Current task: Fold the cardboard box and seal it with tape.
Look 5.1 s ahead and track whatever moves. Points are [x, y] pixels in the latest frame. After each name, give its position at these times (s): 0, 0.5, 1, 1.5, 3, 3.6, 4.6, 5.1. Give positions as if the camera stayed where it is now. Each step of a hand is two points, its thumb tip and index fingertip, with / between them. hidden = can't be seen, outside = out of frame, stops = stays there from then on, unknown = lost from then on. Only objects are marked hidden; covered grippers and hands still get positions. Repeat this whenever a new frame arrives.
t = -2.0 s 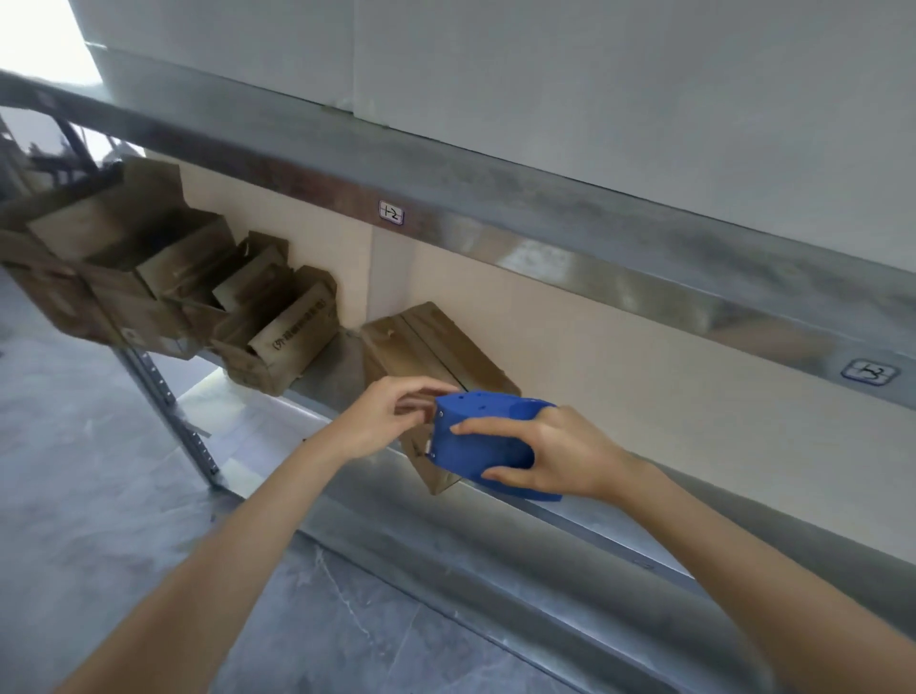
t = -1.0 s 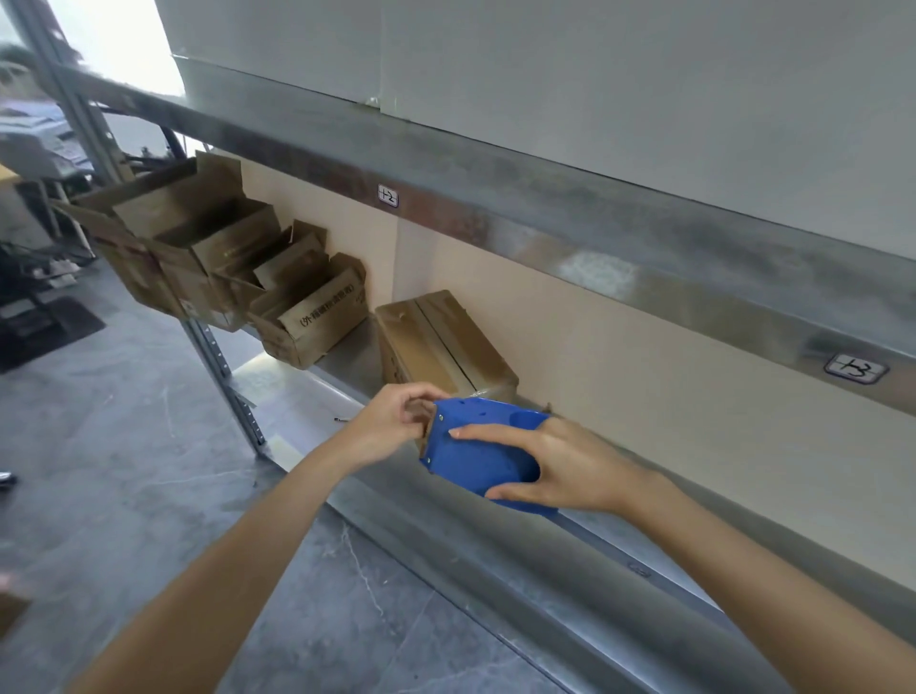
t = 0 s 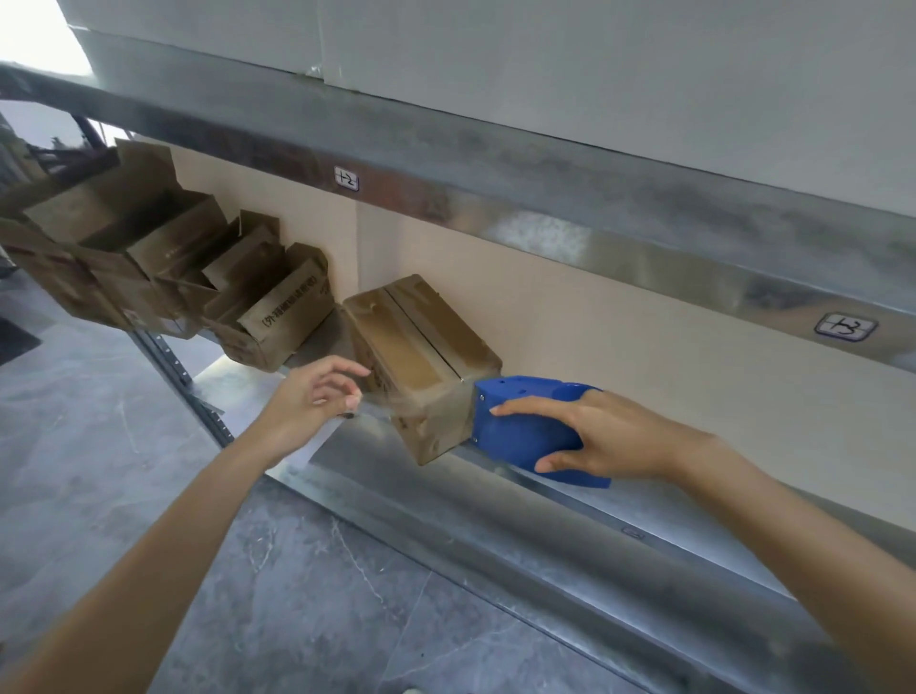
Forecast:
blue tape dispenser: [541, 429] [554, 433] [569, 428] [559, 428] [503, 404] [494, 395] [554, 392] [530, 385]
closed taped cardboard box: [422, 368] [422, 368] [422, 368] [420, 365] [398, 368] stops
left hand: [359, 399]/[368, 374] [386, 401]/[393, 376] [402, 397]/[417, 373] [407, 395]/[414, 385] [378, 417]/[369, 368] [392, 414]/[376, 361] stops
right hand: [530, 458]/[494, 402] [547, 448]/[511, 402] [556, 430]/[527, 392] [549, 430]/[522, 393] [503, 430]/[455, 388] [486, 414]/[458, 365] [546, 409]/[515, 366] [512, 395]/[488, 345]

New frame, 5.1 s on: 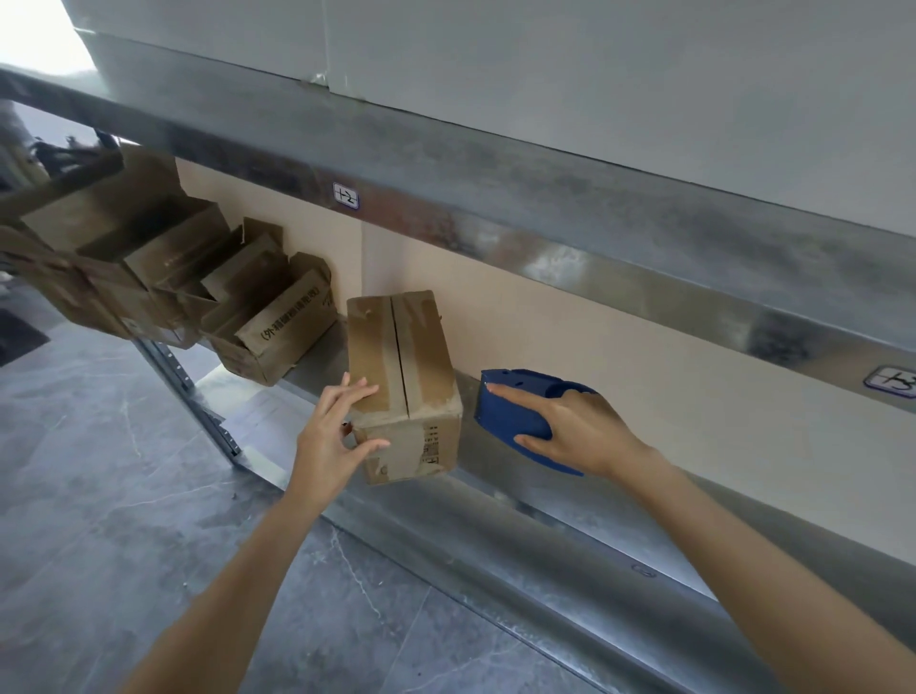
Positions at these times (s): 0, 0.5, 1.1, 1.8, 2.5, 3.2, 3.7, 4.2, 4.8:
blue tape dispenser: [538, 416] [510, 397] [532, 430] stops
left hand: [392, 442]/[376, 387] [393, 443]/[378, 384] [391, 442]/[374, 384] [388, 430]/[380, 381] [391, 413]/[379, 382] [364, 404]/[376, 381] [362, 407]/[377, 380] [349, 419]/[375, 385] [362, 410]/[374, 386]
right hand: [518, 424]/[494, 371] [484, 413]/[464, 362] [517, 436]/[526, 384] [432, 423]/[428, 358] [420, 403]/[432, 367] [442, 385]/[432, 370] [456, 383]/[434, 370] [465, 393]/[432, 372] [438, 386]/[430, 374]

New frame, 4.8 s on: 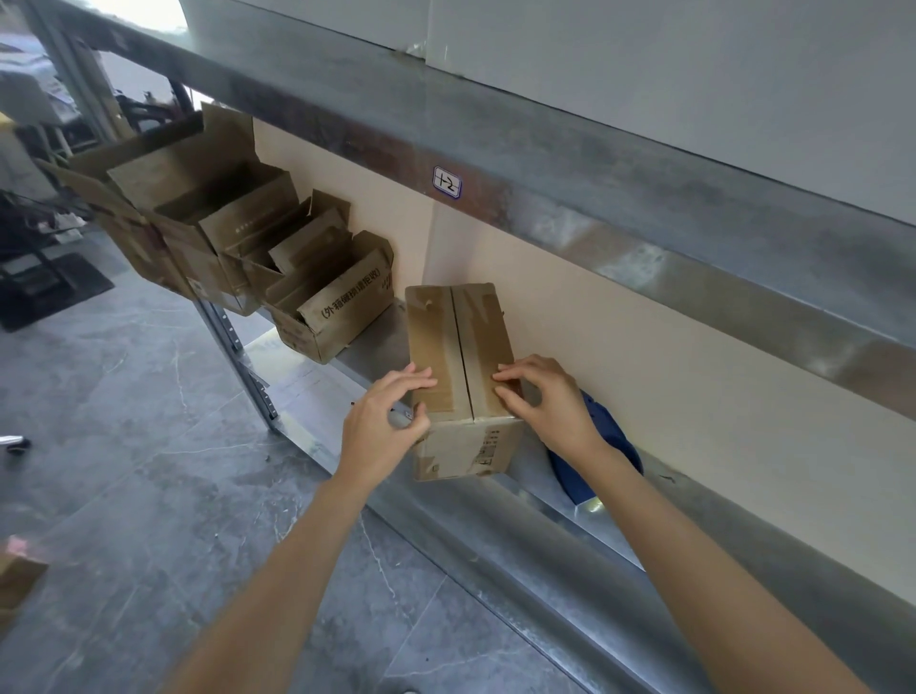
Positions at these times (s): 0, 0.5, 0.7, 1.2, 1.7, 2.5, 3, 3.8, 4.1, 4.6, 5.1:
closed taped cardboard box: [462, 382] [466, 381] [466, 382] [466, 383] [467, 384] [459, 380] [448, 383] [442, 371] [451, 365] stops
left hand: [423, 408]/[438, 384] [425, 401]/[437, 374] [436, 399]/[437, 375] [440, 402]/[440, 376] [474, 428]/[443, 375] [469, 428]/[435, 385] [390, 406]/[395, 361] [381, 359]/[377, 314] [410, 335]/[403, 291] [432, 337]/[422, 295] [433, 336]/[431, 303]
right hand: [502, 391]/[495, 378] [519, 383]/[498, 374] [511, 382]/[497, 373] [491, 410]/[493, 372] [481, 419]/[496, 374] [473, 423]/[495, 374] [429, 448]/[452, 401] [480, 398]/[513, 342] [491, 407]/[521, 366] [484, 352]/[507, 333] [488, 352]/[505, 331]

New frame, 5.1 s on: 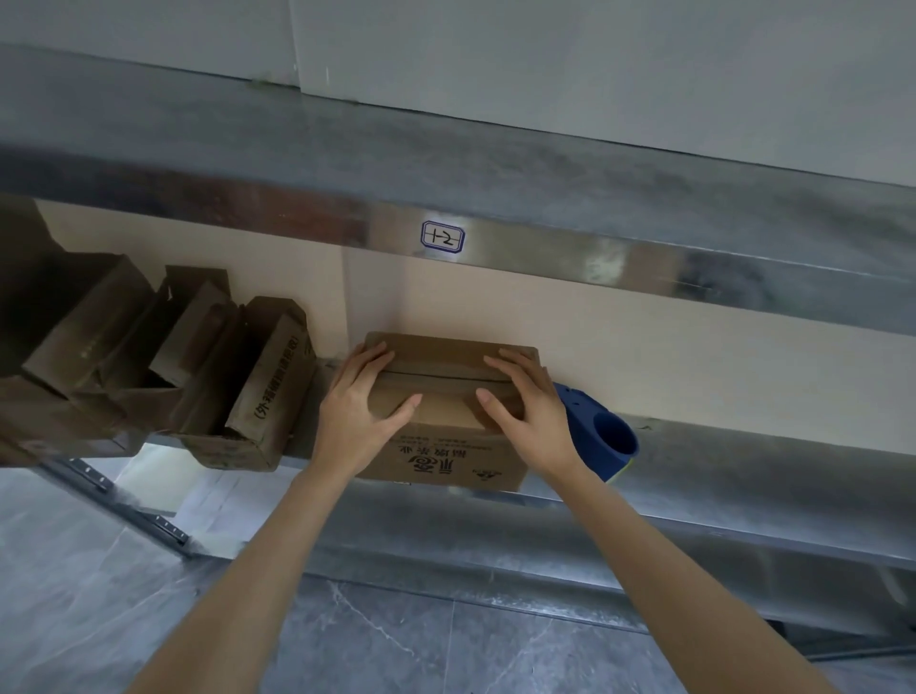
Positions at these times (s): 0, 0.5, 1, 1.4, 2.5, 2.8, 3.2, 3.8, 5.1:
blue tape dispenser: [590, 434] [586, 436] [569, 427] [564, 424] [599, 400] [600, 390] [567, 438] [578, 455] [626, 438]
closed taped cardboard box: [447, 409] [453, 414] [457, 416] [465, 418] [453, 418] stops
left hand: [417, 394]/[392, 357] [426, 398]/[399, 356] [466, 408]/[436, 370] [505, 428]/[466, 391] [496, 431]/[474, 398] [517, 408]/[509, 378] [515, 415]/[544, 395] [526, 434]/[555, 418] [495, 421]/[505, 406]
right hand: [483, 388]/[485, 358] [560, 402]/[552, 387] [584, 454]/[580, 406] [577, 453]/[568, 397] [619, 416]/[596, 382] [618, 413]/[616, 367] [606, 480]/[578, 434] [614, 502]/[589, 453] [661, 478]/[634, 437]

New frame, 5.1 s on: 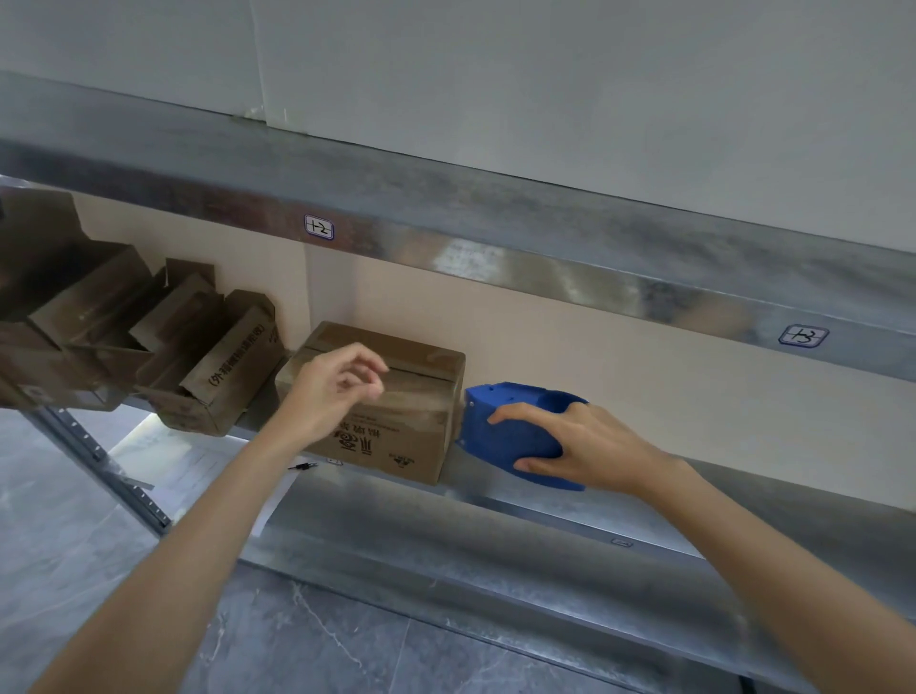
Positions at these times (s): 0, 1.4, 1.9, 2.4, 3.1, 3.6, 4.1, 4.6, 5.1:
blue tape dispenser: [525, 434] [565, 434] [570, 437] [565, 433] [560, 433] [557, 427] [558, 425] [540, 425] [474, 434]
left hand: [384, 393]/[390, 379] [424, 422]/[433, 403] [425, 423]/[435, 406] [429, 427]/[435, 411] [418, 420]/[427, 402] [445, 419]/[427, 399] [447, 428]/[430, 376] [433, 452]/[432, 395] [384, 460]/[384, 396]
right hand: [514, 452]/[490, 413] [553, 450]/[531, 412] [562, 457]/[540, 416] [556, 451]/[533, 412] [549, 450]/[527, 410] [546, 443]/[524, 405] [548, 444]/[528, 403] [536, 455]/[509, 416] [469, 464]/[434, 421]

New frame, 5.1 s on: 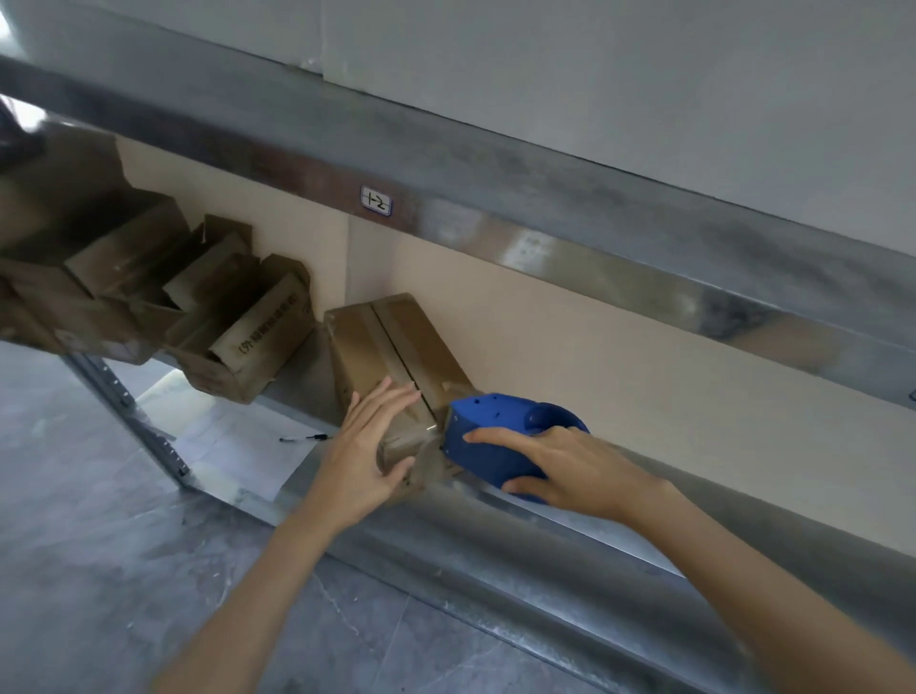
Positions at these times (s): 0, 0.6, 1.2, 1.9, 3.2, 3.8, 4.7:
blue tape dispenser: [514, 445] [503, 445] [571, 429] [523, 406] [535, 428] stops
left hand: [412, 456]/[419, 390] [400, 463]/[395, 387] [391, 461]/[385, 386] [392, 463]/[389, 388] [397, 439]/[374, 387] [374, 425]/[373, 391] [401, 420]/[378, 396]
right hand: [504, 475]/[472, 424] [499, 464]/[459, 421] [569, 442]/[530, 406] [505, 440]/[476, 402] [441, 433]/[438, 362] [437, 409]/[430, 370] [408, 414]/[422, 370]

